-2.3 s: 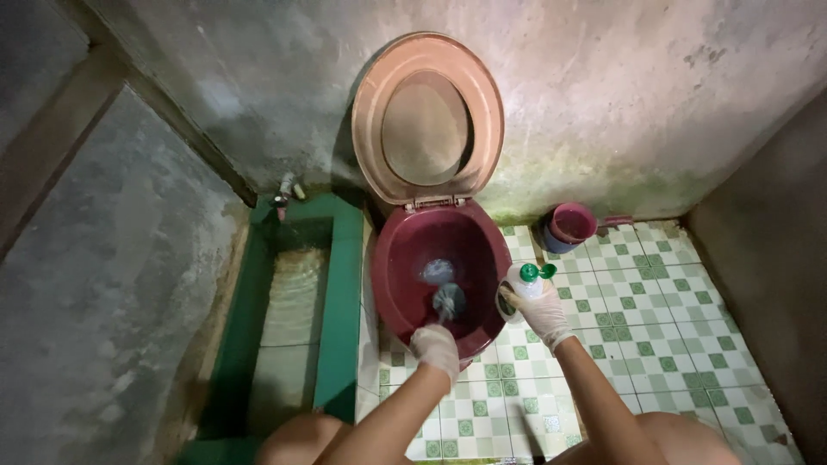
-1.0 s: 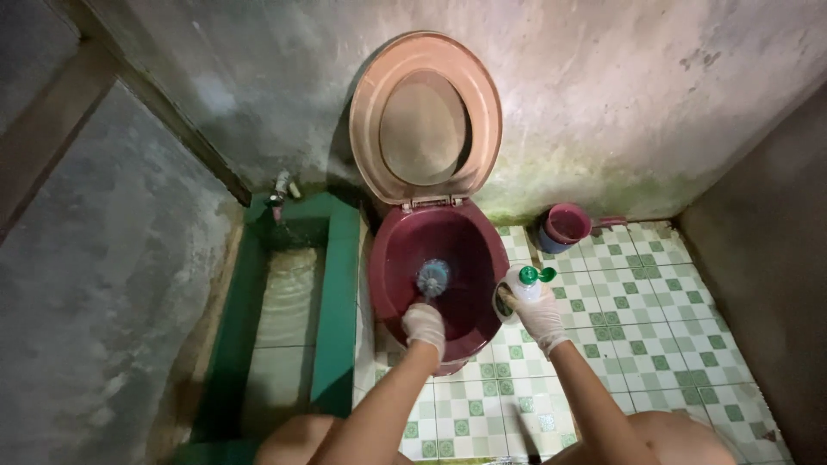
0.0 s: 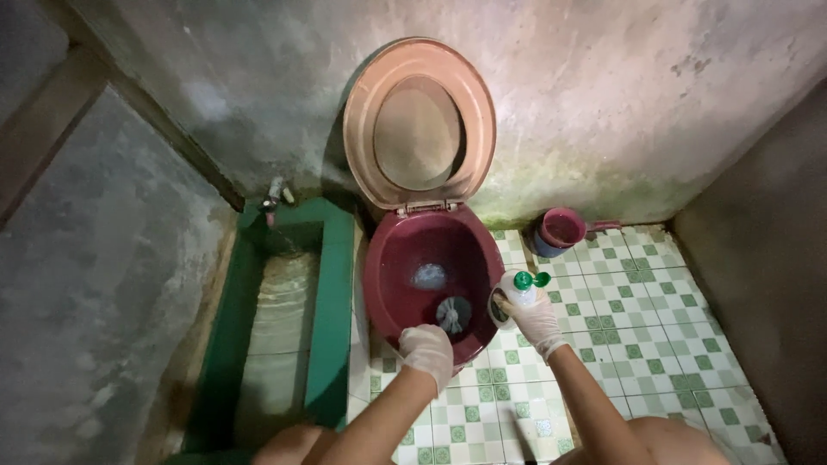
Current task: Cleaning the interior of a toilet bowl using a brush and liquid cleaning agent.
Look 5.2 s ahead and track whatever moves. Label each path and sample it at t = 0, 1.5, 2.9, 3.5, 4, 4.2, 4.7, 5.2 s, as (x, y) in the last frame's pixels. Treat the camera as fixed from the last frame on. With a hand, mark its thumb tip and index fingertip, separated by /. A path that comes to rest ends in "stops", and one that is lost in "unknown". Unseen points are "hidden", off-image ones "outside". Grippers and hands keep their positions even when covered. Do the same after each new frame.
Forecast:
toilet brush with blue head: (450, 319) (424, 294) (459, 307) (460, 299) (441, 309) (454, 313) (449, 321) (404, 287)
left hand: (440, 364)/(434, 348) (420, 335)/(419, 332) (452, 362)/(451, 357) (450, 350)/(448, 350) (446, 356)/(448, 357) (446, 361)/(448, 356) (442, 372)/(434, 356) (405, 321)/(391, 306)

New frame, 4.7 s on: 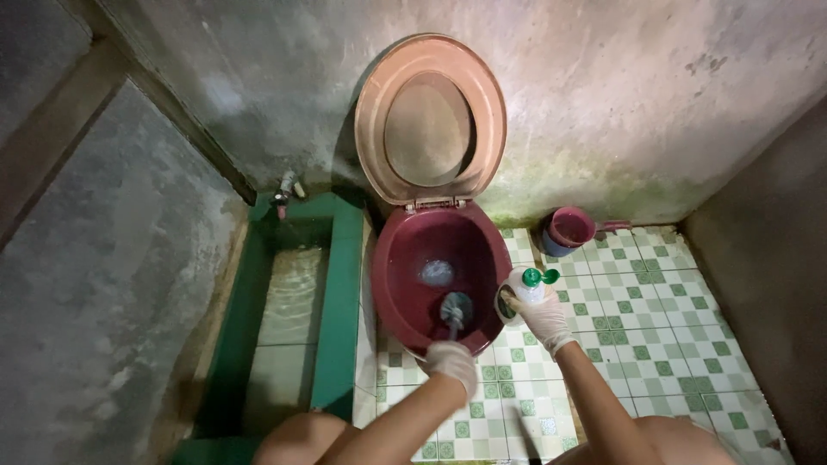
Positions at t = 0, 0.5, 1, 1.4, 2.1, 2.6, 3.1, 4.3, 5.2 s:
toilet brush with blue head: (455, 316) (412, 282) (422, 294) (467, 305) (443, 301) (451, 313) (455, 317) (452, 297) (426, 301)
white cleaner bottle with green flip cap: (522, 294) (522, 292) (519, 291) (523, 292) (538, 289) (528, 292) stops
left hand: (447, 366)/(440, 350) (411, 316)/(398, 301) (424, 337)/(416, 323) (453, 354)/(449, 347) (419, 336)/(408, 310) (458, 372)/(445, 351) (449, 374)/(452, 362) (446, 340)/(443, 339) (437, 356)/(434, 350)
right hand: (500, 297)/(514, 279) (500, 293)/(515, 276) (497, 292)/(513, 275) (497, 285)/(511, 272) (517, 276)/(536, 271) (505, 286)/(520, 274) (506, 288)/(519, 277) (495, 291)/(511, 278) (497, 291)/(514, 280)

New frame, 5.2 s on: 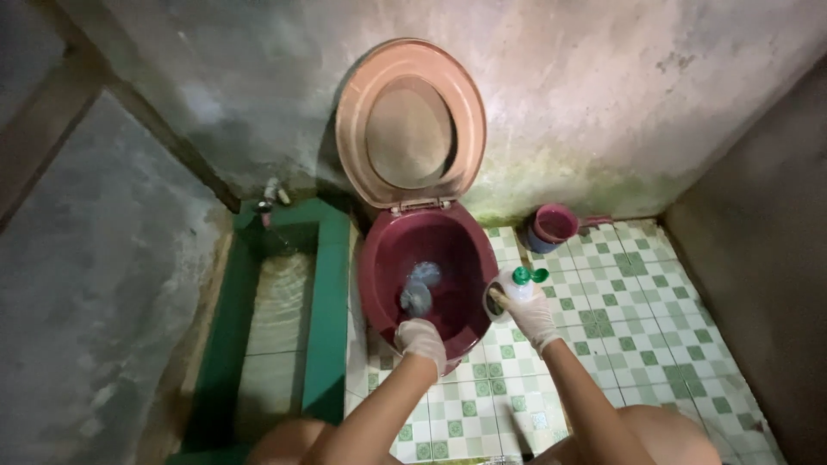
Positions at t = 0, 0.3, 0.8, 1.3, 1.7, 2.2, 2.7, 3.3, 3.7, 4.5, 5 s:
toilet brush with blue head: (415, 304) (435, 293) (447, 296) (450, 311) (421, 309) (409, 301) (413, 292) (413, 298) (422, 289) (419, 305) (415, 294)
left hand: (427, 357)/(425, 351) (432, 339)/(415, 333) (461, 363)/(432, 344) (460, 355)/(437, 349) (436, 355)/(429, 352) (437, 356)/(423, 339) (418, 335)/(408, 329) (424, 341)/(417, 328) (416, 321)/(406, 314) (423, 341)/(427, 339) (419, 335)/(403, 318)

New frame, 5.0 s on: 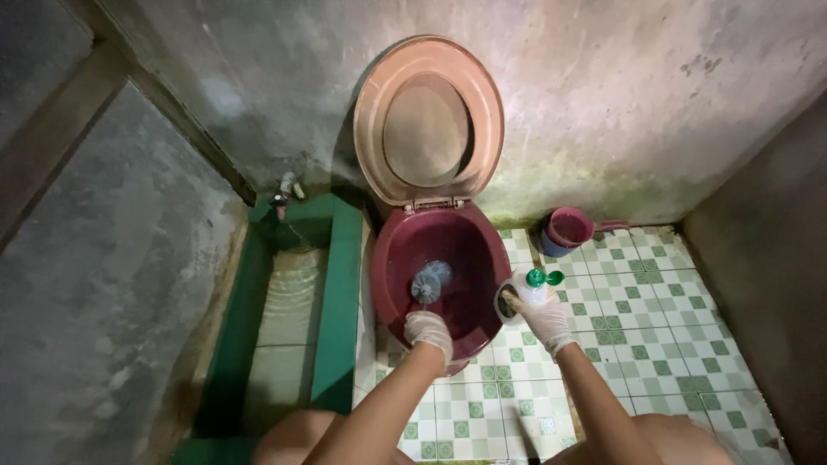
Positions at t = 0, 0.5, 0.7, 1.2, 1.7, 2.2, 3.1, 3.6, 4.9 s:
toilet brush with blue head: (425, 293) (428, 286) (440, 317) (423, 296) (418, 288) (427, 287) (456, 312) (450, 319) (448, 296)
left hand: (428, 334)/(412, 317) (431, 329)/(416, 322) (455, 363)/(443, 353) (434, 343)/(431, 329) (413, 326)/(411, 322) (413, 319)/(401, 309) (445, 352)/(445, 349) (460, 377)/(444, 357) (435, 342)/(434, 337)

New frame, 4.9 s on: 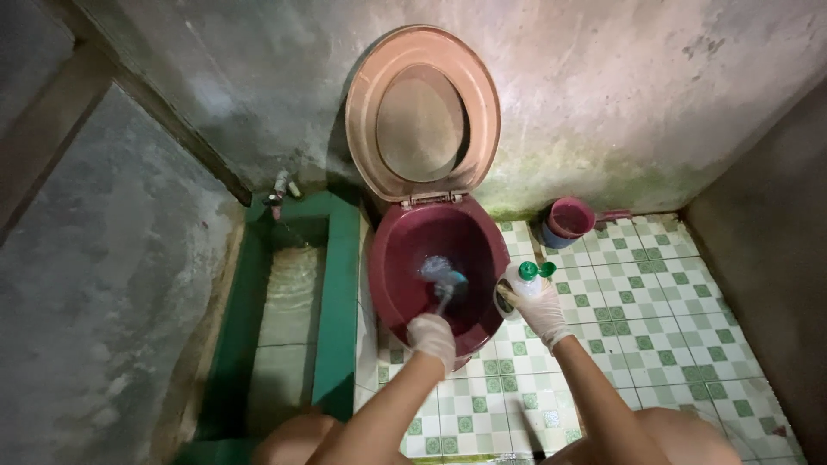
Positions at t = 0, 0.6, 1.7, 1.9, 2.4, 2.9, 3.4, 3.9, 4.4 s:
toilet brush with blue head: (447, 292) (439, 283) (445, 285) (418, 289) (417, 286) (431, 283) (426, 282) (441, 290) (444, 288)
left hand: (435, 338)/(434, 334) (432, 322)/(426, 317) (437, 335)/(438, 330) (418, 329)/(409, 318) (423, 319)/(408, 317) (419, 321)/(408, 313) (421, 314)/(410, 316) (435, 326)/(417, 318) (438, 319)/(430, 319)

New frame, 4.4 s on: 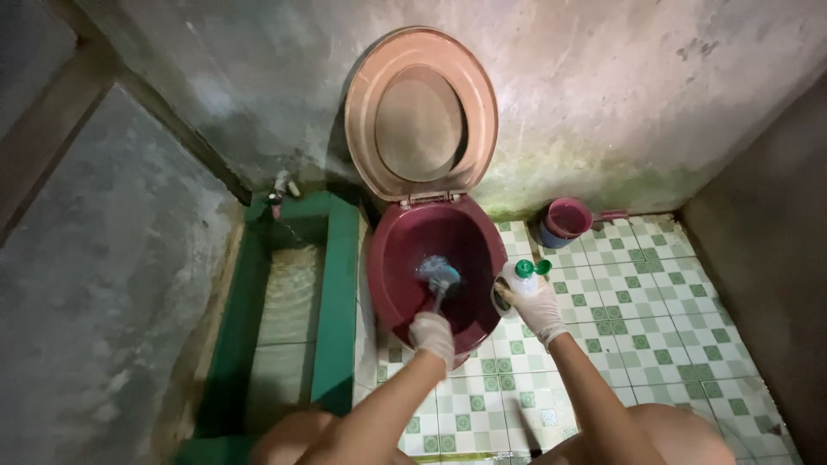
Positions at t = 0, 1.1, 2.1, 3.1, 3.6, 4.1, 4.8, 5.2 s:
toilet brush with blue head: (442, 287) (438, 284) (452, 305) (448, 305) (429, 304) (418, 294) (442, 316) (416, 287)
left hand: (435, 317)/(427, 318) (430, 317)/(427, 318) (446, 358)/(448, 353) (452, 351)/(449, 347) (449, 351)/(436, 334) (426, 336)/(420, 334) (448, 365)/(438, 343) (434, 353)/(419, 329)

